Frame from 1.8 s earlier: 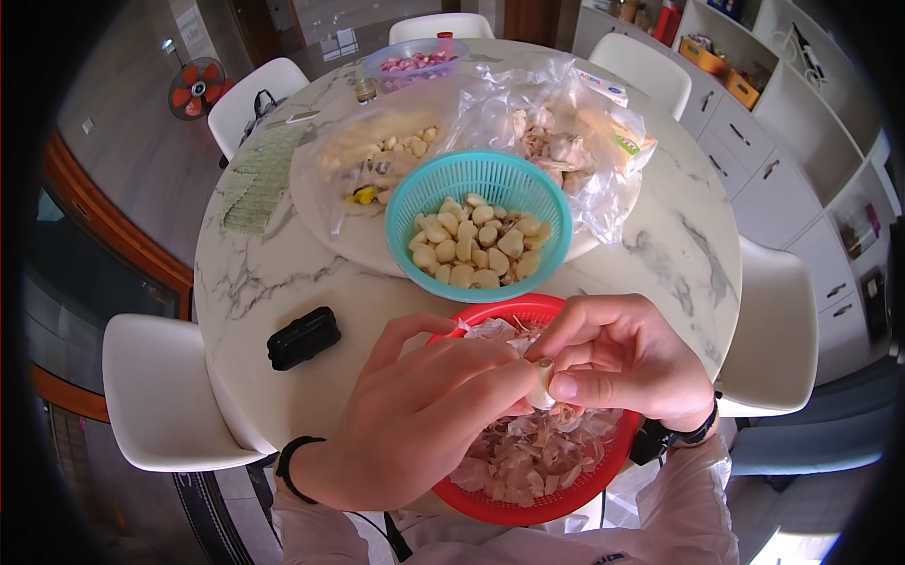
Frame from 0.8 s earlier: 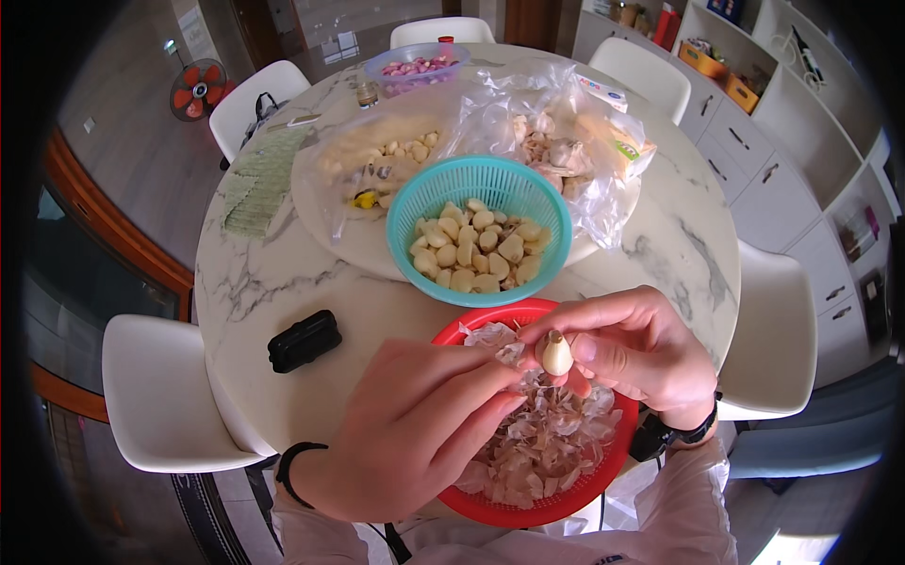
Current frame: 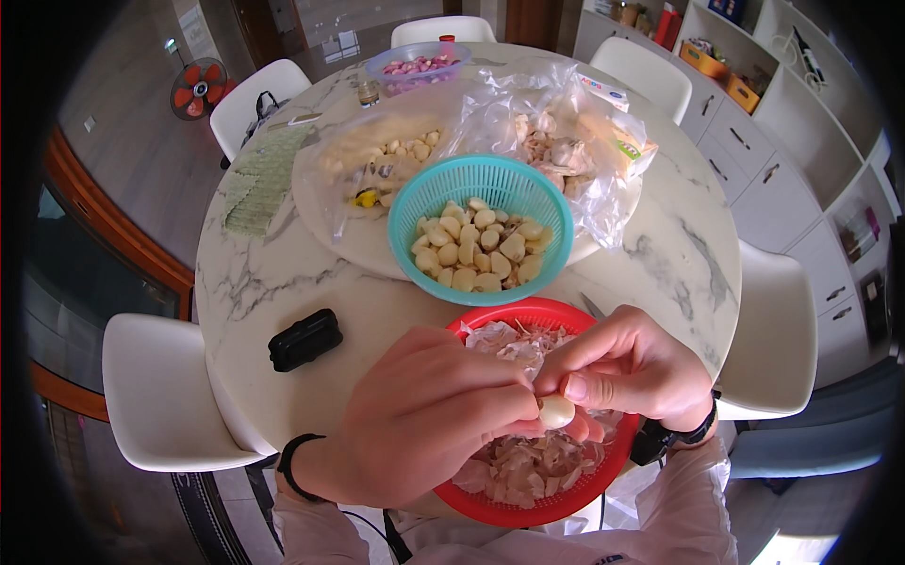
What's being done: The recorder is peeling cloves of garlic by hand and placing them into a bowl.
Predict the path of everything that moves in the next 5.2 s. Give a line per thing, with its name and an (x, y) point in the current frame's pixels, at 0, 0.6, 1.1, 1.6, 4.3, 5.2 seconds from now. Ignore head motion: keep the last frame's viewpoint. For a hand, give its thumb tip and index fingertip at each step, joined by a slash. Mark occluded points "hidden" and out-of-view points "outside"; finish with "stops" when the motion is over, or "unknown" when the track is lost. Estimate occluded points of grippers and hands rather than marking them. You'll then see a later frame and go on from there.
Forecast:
garlic clove: (556, 411) (545, 406) (554, 369) (574, 339) (600, 366) (558, 378)
left hand: (530, 426)/(528, 405) (517, 421)/(533, 397) (517, 399)/(525, 389) (510, 383)/(509, 373) (128, 501)/(109, 480) (516, 382)/(533, 360)
right hand: (568, 387)/(528, 392) (558, 390)/(518, 402) (562, 391)/(528, 348) (593, 355)/(551, 307) (616, 382)/(586, 329) (571, 395)/(560, 360)

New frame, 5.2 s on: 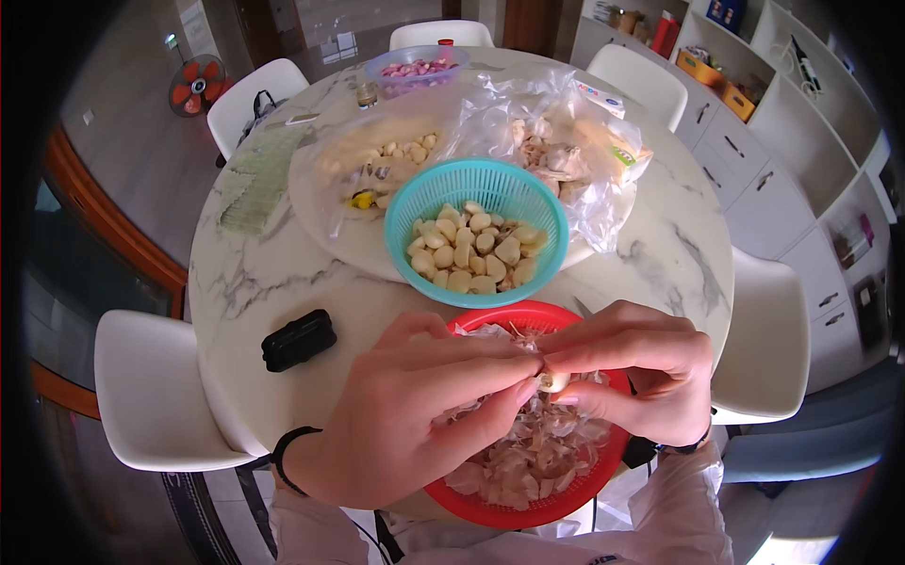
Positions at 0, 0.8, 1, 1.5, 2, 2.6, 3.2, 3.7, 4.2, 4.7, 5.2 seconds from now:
garlic clove: (552, 380) (542, 372) (547, 372) (627, 330) (569, 378) (543, 402) (544, 393) (586, 324) (569, 373) (560, 382) (573, 347)
left hand: (510, 384)/(527, 362) (504, 383)/(514, 368) (508, 384)/(517, 373) (483, 376)/(494, 359) (528, 407)/(550, 373) (529, 408)/(530, 387) (521, 402)/(529, 391) (511, 416)/(518, 412) (527, 403)/(542, 372) (521, 409)/(527, 399) (519, 403)/(523, 395)
right hand: (565, 397)/(554, 362) (554, 387)/(540, 351) (549, 401)/(540, 347) (630, 362)/(610, 300) (584, 385)/(543, 348) (558, 412)/(522, 387) (561, 408)/(525, 376) (606, 332)/(567, 296) (594, 376)/(553, 335) (590, 390)/(550, 357) (604, 350)/(559, 315)

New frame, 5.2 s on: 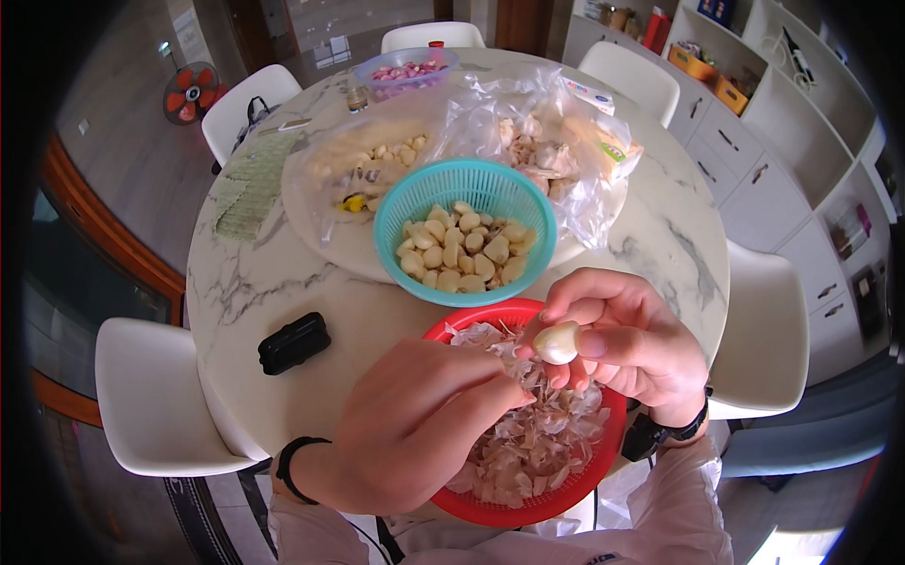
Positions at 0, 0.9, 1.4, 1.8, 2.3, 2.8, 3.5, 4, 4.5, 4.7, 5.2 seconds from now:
garlic clove: (557, 342) (555, 351) (543, 361) (527, 370) (527, 373) (534, 378) (532, 376) (527, 392) stops
left hand: (506, 399)/(506, 390) (458, 376)/(484, 362) (498, 393)/(504, 359) (526, 409)/(524, 336) (514, 399)/(533, 335) (509, 395)/(538, 351) (505, 391)/(533, 350) (518, 416)/(522, 353) (520, 415)/(526, 357) (525, 414)/(522, 359) (524, 410)/(527, 353)
right hand: (589, 345)/(542, 309) (580, 375)/(542, 318) (561, 381)/(543, 330) (556, 389)/(536, 337) (553, 394)/(553, 366) (558, 394)/(558, 373) (559, 385)/(549, 368) (571, 389)/(562, 363) (572, 409)/(559, 376) (567, 409)/(557, 380) (560, 401)/(553, 385)

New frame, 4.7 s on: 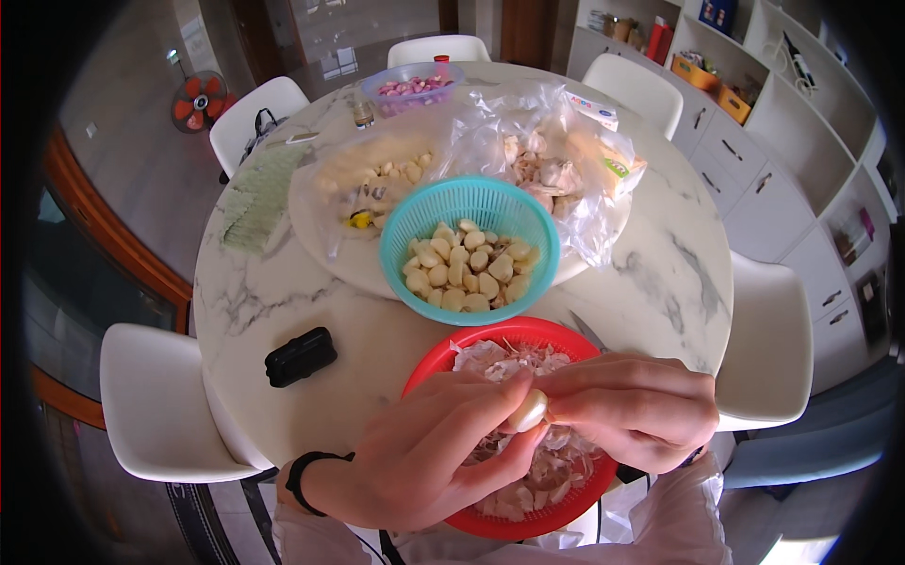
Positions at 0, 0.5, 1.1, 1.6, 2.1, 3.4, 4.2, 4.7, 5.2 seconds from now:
garlic clove: (527, 410) (525, 408) (527, 404) (531, 400) (532, 406) (531, 407) (526, 398) (525, 383) (535, 391)
left hand: (525, 430)/(522, 378) (524, 426)/(526, 372) (519, 422)/(530, 368) (522, 417)/(535, 369) (529, 427)/(538, 370) (523, 425)/(535, 376) (517, 425)/(534, 360) (514, 412)/(536, 337) (527, 417)/(545, 336)
right hand: (565, 426)/(555, 398) (558, 418)/(551, 403) (555, 407)/(558, 397) (552, 395)/(556, 385) (559, 406)/(562, 382) (556, 413)/(552, 384) (572, 400)/(565, 377) (558, 391)/(544, 366) (558, 384)/(553, 364)

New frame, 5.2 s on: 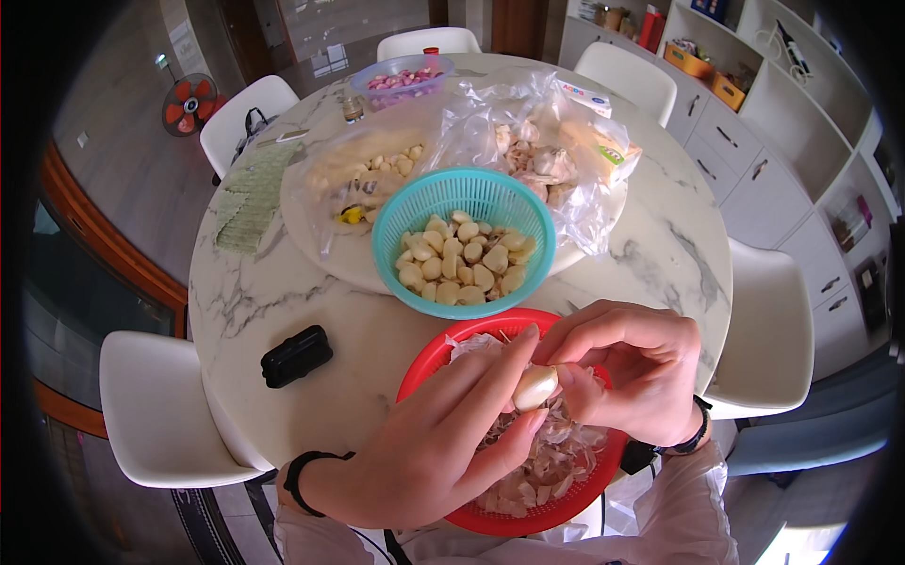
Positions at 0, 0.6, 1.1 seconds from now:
garlic clove: (534, 387) (525, 391) (509, 370)
left hand: (527, 414)/(544, 330) (525, 412)/(542, 358) (507, 388)/(512, 334)

